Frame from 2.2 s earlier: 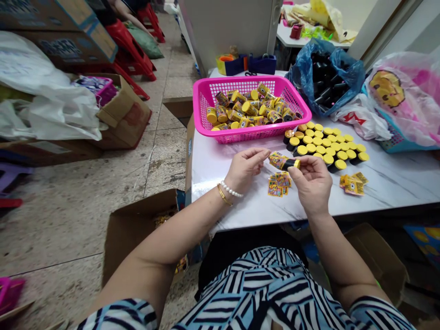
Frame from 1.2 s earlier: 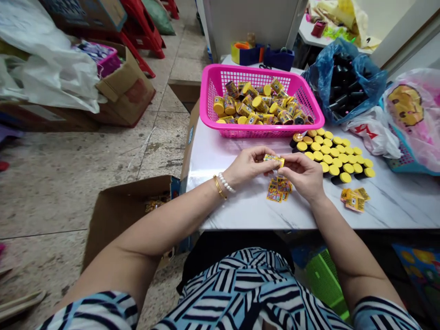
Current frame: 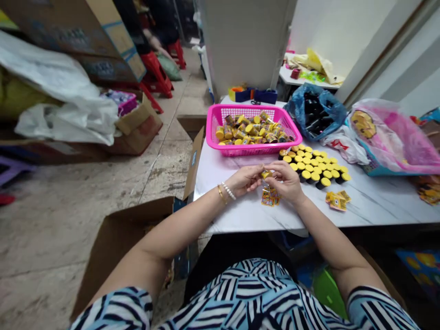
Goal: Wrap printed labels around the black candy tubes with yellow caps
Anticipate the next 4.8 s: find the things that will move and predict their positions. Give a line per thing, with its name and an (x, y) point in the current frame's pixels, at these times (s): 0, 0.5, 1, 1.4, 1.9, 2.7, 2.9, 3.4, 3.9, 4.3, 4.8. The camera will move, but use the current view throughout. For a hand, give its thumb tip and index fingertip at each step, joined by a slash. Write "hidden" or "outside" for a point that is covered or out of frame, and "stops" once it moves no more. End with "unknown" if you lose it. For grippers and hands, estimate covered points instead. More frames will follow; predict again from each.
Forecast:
black candy tube with yellow cap: hidden (324, 182) (296, 191) (293, 191) (289, 188) (289, 188) (289, 188) (297, 188) (277, 187) stops
yellow printed label sleeve: hidden hidden hidden (277, 192) (277, 186) (273, 185) (271, 183) (267, 185) stops
left hand: (266, 166)/(266, 177) (254, 154)/(252, 143) (274, 190)/(274, 186) (276, 190)/(275, 189) (268, 189)/(267, 191) (270, 187)/(268, 183) (272, 190)/(268, 186) (268, 184)/(266, 186) (266, 180)/(264, 181) stops
right hand: (265, 181)/(264, 169) (318, 184)/(321, 178) (296, 192)/(293, 186) (300, 194)/(296, 192) (281, 188)/(276, 194) (273, 189)/(272, 201) (273, 189)/(271, 200) (293, 188)/(297, 182) (279, 192)/(281, 183) (276, 188)/(278, 183) (277, 185)/(279, 184)

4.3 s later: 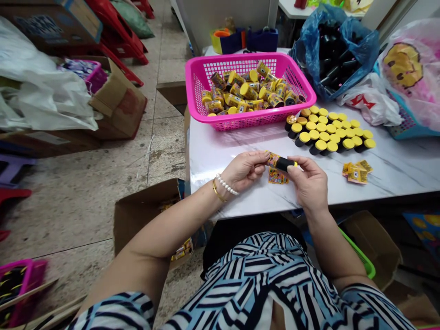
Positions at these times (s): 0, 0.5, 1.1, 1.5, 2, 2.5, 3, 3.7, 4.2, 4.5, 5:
black candy tube with yellow cap: (286, 164) (288, 165) (284, 163) (272, 162) (268, 163) (260, 169) (254, 159) (248, 127) hidden hidden hidden
yellow printed label sleeve: (273, 159) (275, 161) (274, 160) (268, 160) (269, 161) (266, 166) (263, 158) (257, 125) hidden hidden hidden
left hand: (274, 156)/(270, 159) (275, 156)/(273, 160) (282, 169)/(278, 155) (282, 171)/(277, 166) (277, 167)/(275, 162) (270, 153)/(270, 161) (263, 142)/(265, 158) (254, 133)/(258, 146) (277, 169)/(276, 174) (277, 174)/(278, 175) (278, 173)/(273, 176)
right hand: (288, 167)/(289, 159) (288, 162)/(290, 159) (284, 173)/(295, 158) (279, 173)/(283, 157) (276, 172)/(280, 160) (275, 179)/(273, 158) (267, 163)/(269, 154) (252, 126)/(253, 117) (330, 146)/(335, 142) (313, 167)/(310, 163) (298, 169)/(295, 168)

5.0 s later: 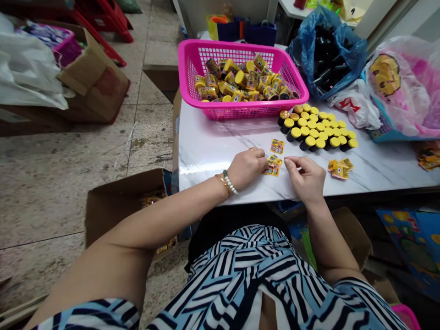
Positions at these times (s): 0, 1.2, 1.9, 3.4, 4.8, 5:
black candy tube with yellow cap: hidden hidden hidden (273, 146) (256, 141) (247, 134)
yellow printed label sleeve: hidden (269, 157) (263, 147) (257, 144) (250, 140) (242, 135)
yellow printed label sleeve: hidden (260, 185) (253, 195) (255, 172) stops
left hand: (268, 166)/(263, 169) (263, 147)/(259, 148) (262, 144)/(258, 148) (258, 140)/(256, 141) (260, 146)/(261, 138) (254, 142)/(253, 133)
right hand: (287, 161)/(284, 161) (274, 154)/(277, 170) (254, 208)/(251, 190) (277, 148)/(279, 140) (263, 150)/(263, 132) (259, 143)/(255, 130)

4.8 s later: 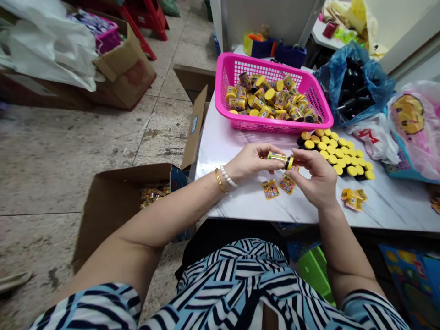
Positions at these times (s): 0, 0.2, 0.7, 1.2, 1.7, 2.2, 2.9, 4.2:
black candy tube with yellow cap: (283, 161) (275, 153) (279, 151) (279, 156) (283, 160) (282, 162) (287, 100) hidden
yellow printed label sleeve: (277, 159) (270, 153) (277, 150) (277, 156) (281, 160) (281, 161) (288, 101) hidden
yellow printed label sleeve: (270, 189) (270, 189) (270, 189) (270, 189) (270, 189) (270, 189) (271, 193) (277, 155)
left hand: (287, 167)/(285, 158) (281, 162)/(279, 151) (283, 156)/(281, 142) (283, 152)/(277, 154) (287, 158)/(282, 161) (286, 149)/(280, 162) (270, 189)/(271, 187) (281, 155)/(269, 161)
right hand: (287, 171)/(291, 153) (284, 163)/(285, 151) (282, 161)/(287, 149) (286, 160)/(281, 147) (288, 158)/(286, 155) (288, 159)/(287, 155) (327, 108)/(324, 97) (274, 161)/(273, 167)

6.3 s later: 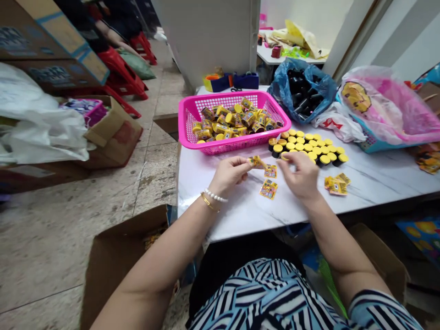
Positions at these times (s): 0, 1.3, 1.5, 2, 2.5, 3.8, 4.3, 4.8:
black candy tube with yellow cap: hidden (273, 168) (264, 168) (264, 161) (263, 159) (250, 163) (252, 162) (253, 172)
yellow printed label sleeve: (258, 162) (252, 163) (252, 164) (250, 164) (249, 160) (246, 162) (250, 161) (252, 172)
left hand: (257, 164)/(252, 168) (252, 158)/(249, 165) (252, 161)/(254, 163) (249, 159)/(247, 160) (248, 156)/(247, 155) (251, 162)/(253, 157) (251, 156)/(250, 159) (254, 162)/(254, 168)
right hand: (279, 162)/(281, 159) (275, 165)/(275, 153) (267, 164)/(266, 156) (268, 163)/(269, 153) (266, 161)/(269, 153) (257, 169)/(255, 160) (255, 170)/(256, 157) (258, 177)/(260, 170)

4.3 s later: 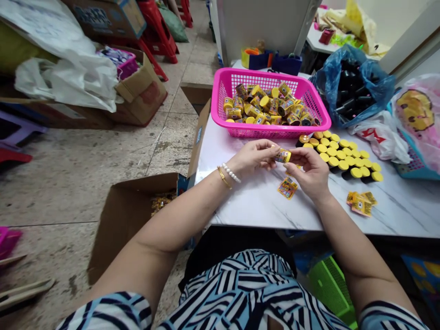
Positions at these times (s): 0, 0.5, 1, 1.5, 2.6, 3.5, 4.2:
black candy tube with yellow cap: (283, 156) (282, 167) (285, 164) (286, 169) (280, 166) (282, 164) (278, 165)
yellow printed label sleeve: (282, 155) (281, 167) (283, 163) (284, 168) (279, 165) (281, 163) (277, 164)
left hand: (287, 150)/(281, 153) (288, 157)/(283, 163) (287, 161)/(282, 165) (288, 164)/(281, 167) (289, 159)/(284, 163) (289, 147)/(279, 165) (286, 146)/(280, 166)
right hand: (284, 166)/(289, 152) (286, 174)/(290, 167) (291, 165)/(291, 161) (288, 173)/(287, 161) (282, 171)/(284, 162) (288, 167)/(289, 157) (285, 169)/(285, 166)

